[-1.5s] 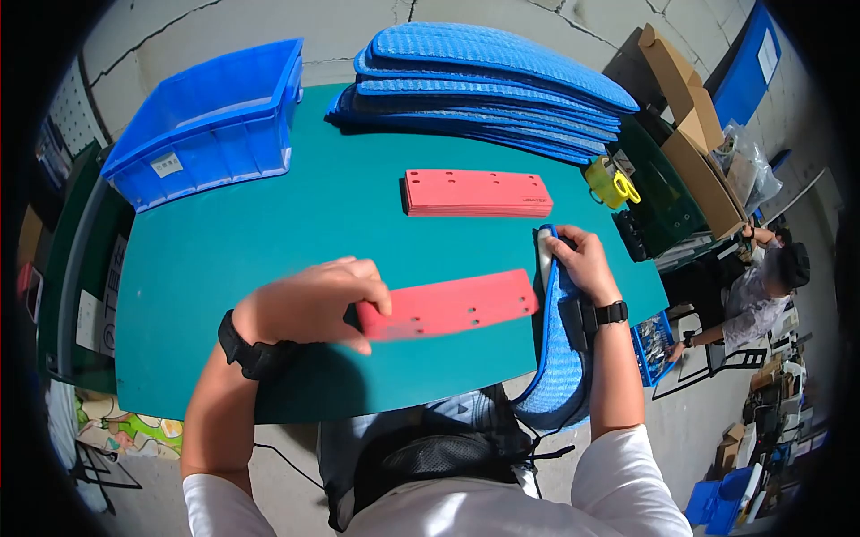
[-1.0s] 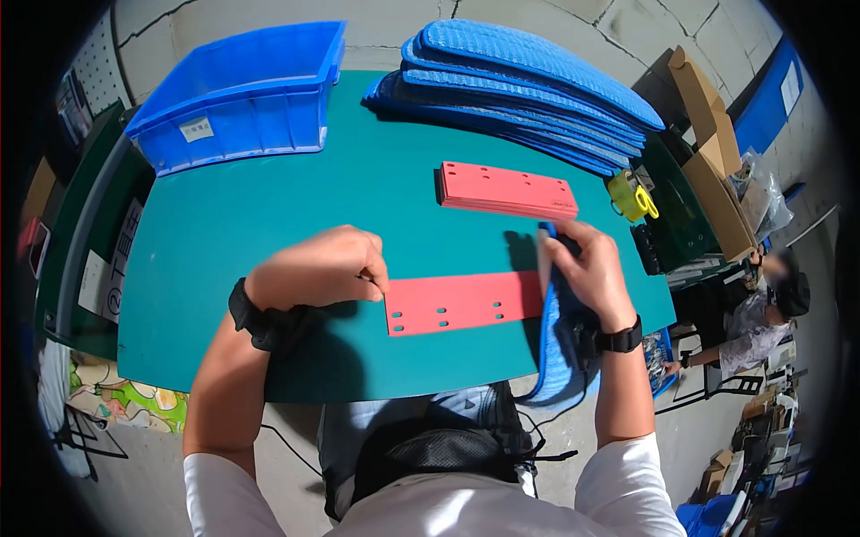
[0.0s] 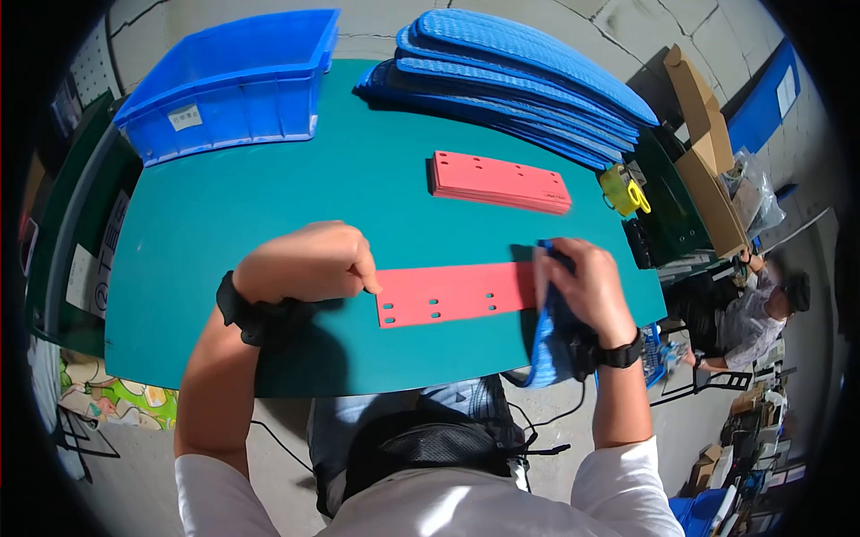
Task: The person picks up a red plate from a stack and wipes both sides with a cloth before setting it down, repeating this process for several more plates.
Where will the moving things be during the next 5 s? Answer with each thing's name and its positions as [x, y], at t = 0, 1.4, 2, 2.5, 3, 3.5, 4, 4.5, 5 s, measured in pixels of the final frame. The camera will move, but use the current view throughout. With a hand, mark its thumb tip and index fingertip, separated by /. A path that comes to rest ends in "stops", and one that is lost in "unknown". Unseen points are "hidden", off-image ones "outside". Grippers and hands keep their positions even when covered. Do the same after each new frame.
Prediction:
blue cloth pad: [551, 326] [499, 336] [535, 325] [499, 334] [549, 333] [456, 343] [550, 324] [477, 338] [554, 320]
left hand: [348, 286]/[370, 291] [352, 291]/[369, 290] [354, 290]/[370, 291] [354, 286]/[368, 290] [352, 282]/[373, 289] [360, 279]/[373, 287] [372, 272]/[387, 271] [379, 280]/[396, 270] [382, 281]/[397, 270]
right hand: [546, 260]/[552, 254] [475, 280]/[484, 273] [530, 266]/[533, 254] [479, 274]/[483, 263] [542, 264]/[541, 254] [420, 282]/[430, 273] [542, 255]/[548, 249] [442, 268]/[449, 256] [546, 255]/[552, 248]

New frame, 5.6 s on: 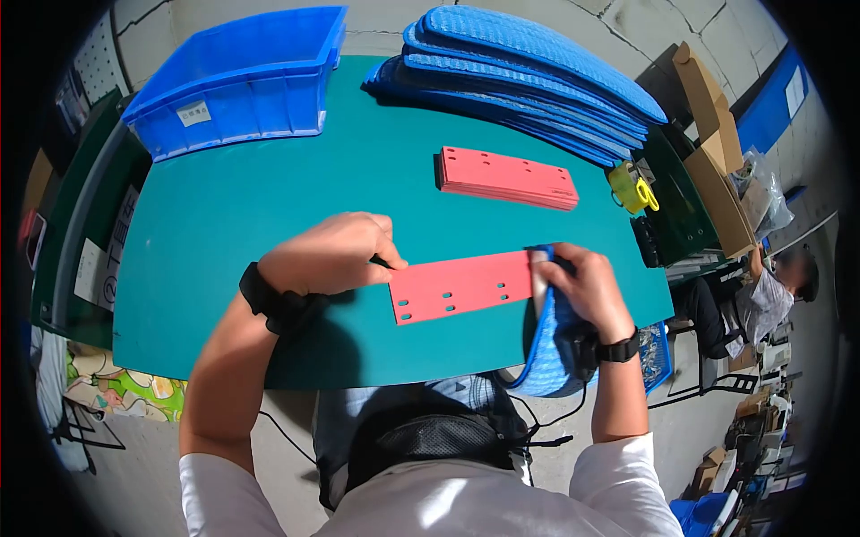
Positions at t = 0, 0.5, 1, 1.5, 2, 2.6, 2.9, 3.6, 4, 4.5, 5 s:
blue cloth pad: [551, 333] [474, 346] [567, 325] [491, 336] [571, 328] stops
red plate with holes: [472, 285] [472, 285] [472, 285] [472, 285] [472, 285] [481, 284] [451, 266] [365, 221] [296, 180] [283, 181] [283, 181]
red plate with holes: [512, 173] [512, 173] [512, 173] [512, 173] [512, 173] [512, 173] [512, 173] [512, 173] [512, 173] [512, 173] [509, 199]
left hand: [387, 281]/[401, 266] [388, 287]/[405, 268] [388, 284]/[404, 267] [387, 284]/[404, 267] [392, 285]/[403, 267] [425, 303]/[426, 269] [382, 251]/[392, 238] [329, 242]/[351, 193] [274, 203]/[288, 151] [461, 197]/[471, 147] [476, 214]/[496, 158]
right hand: [541, 265]/[545, 254] [443, 296]/[443, 272] [561, 256]/[564, 246] [462, 277]/[467, 262] [570, 252]/[573, 246] stops

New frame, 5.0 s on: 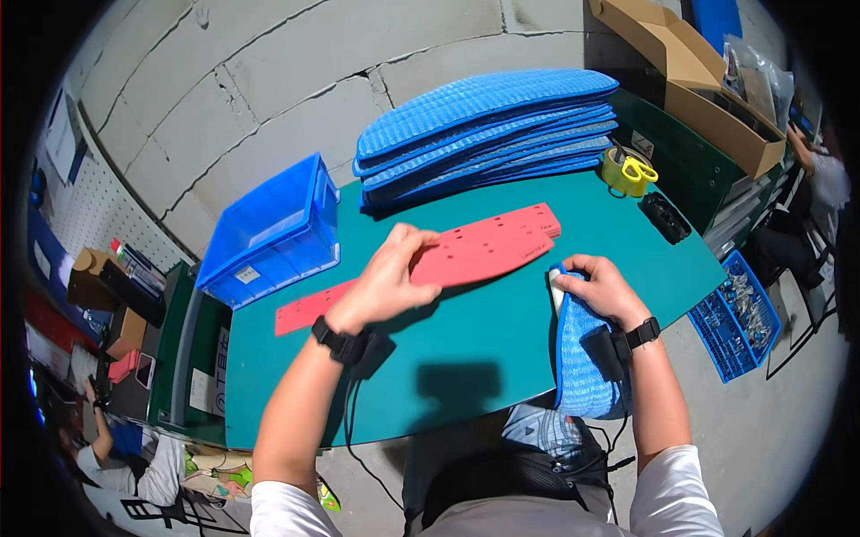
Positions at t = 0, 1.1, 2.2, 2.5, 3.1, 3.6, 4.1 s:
blue cloth pad: [582, 352] [584, 349] [440, 380] [504, 360] [453, 375] [557, 341] [494, 364]
red plate with holes: [481, 258] [469, 312] stops
left hand: [433, 289]/[434, 239] [387, 346]/[395, 335] [380, 347]/[394, 340] stops
right hand: [557, 278]/[559, 274] [554, 278]/[556, 280] [384, 326]/[394, 320] [450, 305]/[467, 297] [397, 324]/[410, 319] [515, 269]/[527, 265] [441, 309]/[457, 304]

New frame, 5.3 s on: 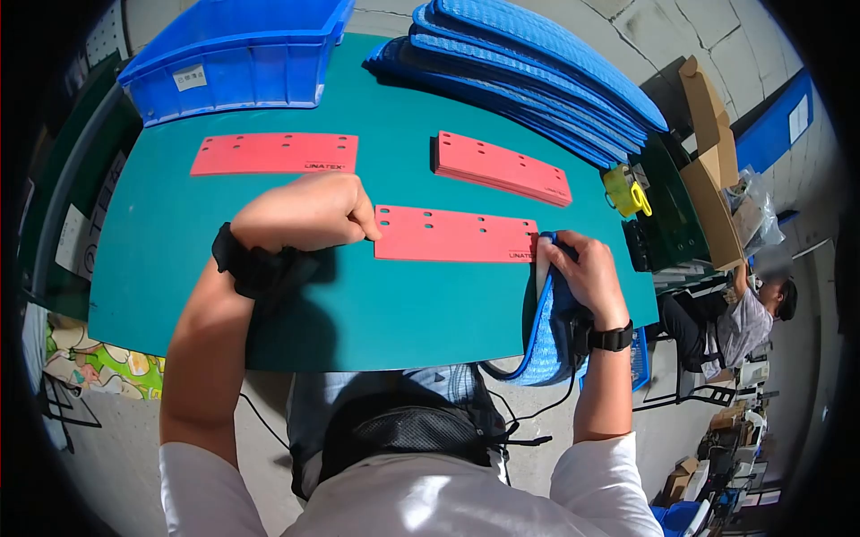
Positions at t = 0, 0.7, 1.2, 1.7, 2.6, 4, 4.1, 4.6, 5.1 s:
blue cloth pad: [551, 318] [490, 312] [518, 297] [509, 310] [567, 336] [439, 338] [453, 336] [531, 326] [501, 344]
red plate with holes: [458, 235] [458, 235] [458, 235] [458, 235] [475, 235] [478, 296] stops
left hand: [353, 236]/[368, 235] [352, 235]/[373, 233] [355, 237]/[372, 237] [354, 238]/[372, 237] [391, 246]/[399, 204] [378, 280]/[351, 249] [380, 282]/[352, 250] [375, 278]/[359, 247] [378, 278]/[364, 247]
right hand: [543, 246]/[549, 242] [460, 229]/[472, 225] [497, 218]/[507, 208] [485, 219]/[495, 220] [582, 248]/[583, 245] [396, 267]/[402, 257] [420, 264]/[428, 259] [528, 268]/[535, 263] [491, 280]/[497, 268]

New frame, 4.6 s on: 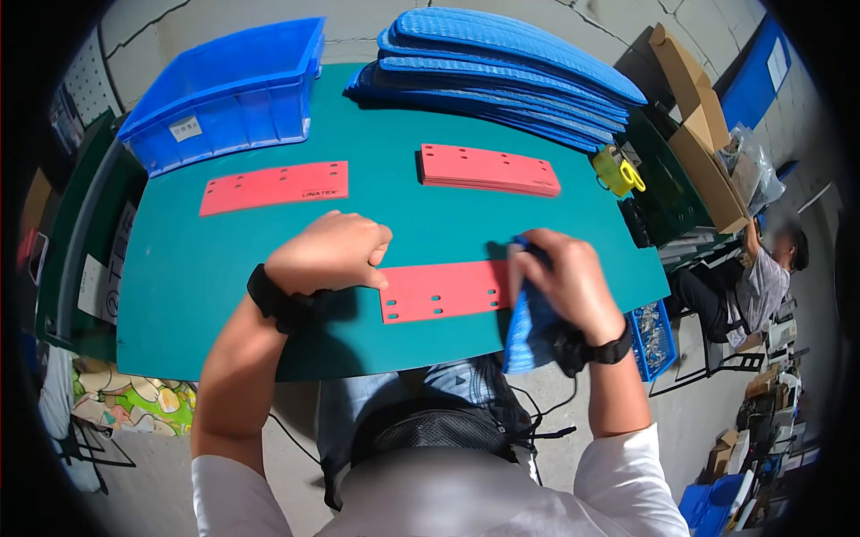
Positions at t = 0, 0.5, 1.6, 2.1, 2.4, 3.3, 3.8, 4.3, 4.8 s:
blue cloth pad: [529, 313] [503, 334] [577, 321] stops
red plate with holes: [462, 289] [462, 289] [490, 292] [470, 302] [330, 168] [282, 183] stops
left hand: [377, 287]/[358, 260] [380, 286]/[363, 260] [413, 281]/[427, 259] [414, 311]/[446, 260] [288, 201]/[306, 139] [249, 209]/[262, 167] [279, 214]/[282, 165] [314, 200]/[315, 143] [441, 188]/[448, 145]
right hand: [518, 258]/[526, 252] [485, 274]/[490, 262] [584, 255]/[583, 250] stops

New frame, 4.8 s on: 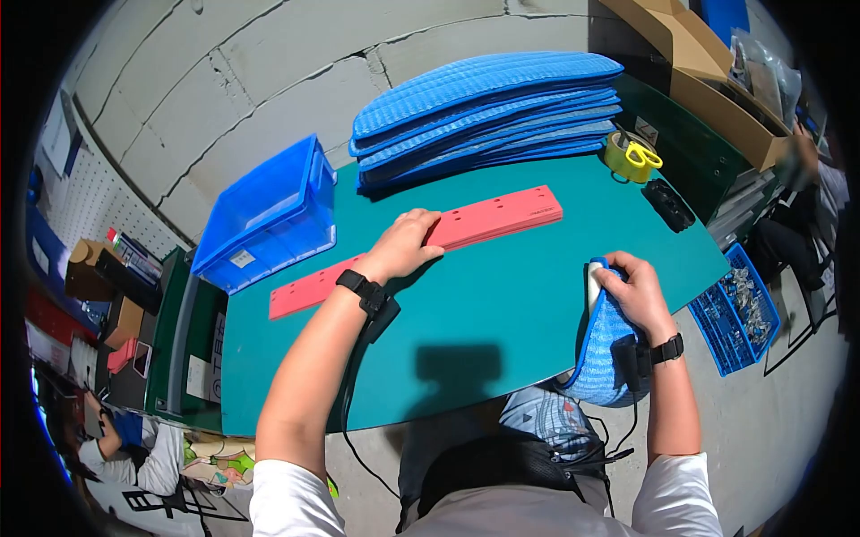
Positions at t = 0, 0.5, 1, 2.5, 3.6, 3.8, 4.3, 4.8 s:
blue cloth pad: [605, 338] [605, 338] [606, 341] [470, 364] [497, 356] [574, 337] [497, 357] [566, 343]
red plate with holes: [494, 216] [491, 242] [498, 301] [467, 306] stops
left hand: [441, 254]/[437, 213] [437, 283]/[437, 241] [434, 342]/[439, 299] [398, 346]/[413, 335] [393, 342]/[414, 334] stops
right hand: [599, 272]/[601, 266] [598, 271]/[600, 266] [597, 271]/[599, 268] [419, 312]/[424, 302] [449, 298]/[460, 289] [535, 269]/[541, 260] [459, 305]/[469, 297] [530, 286]/[539, 278]

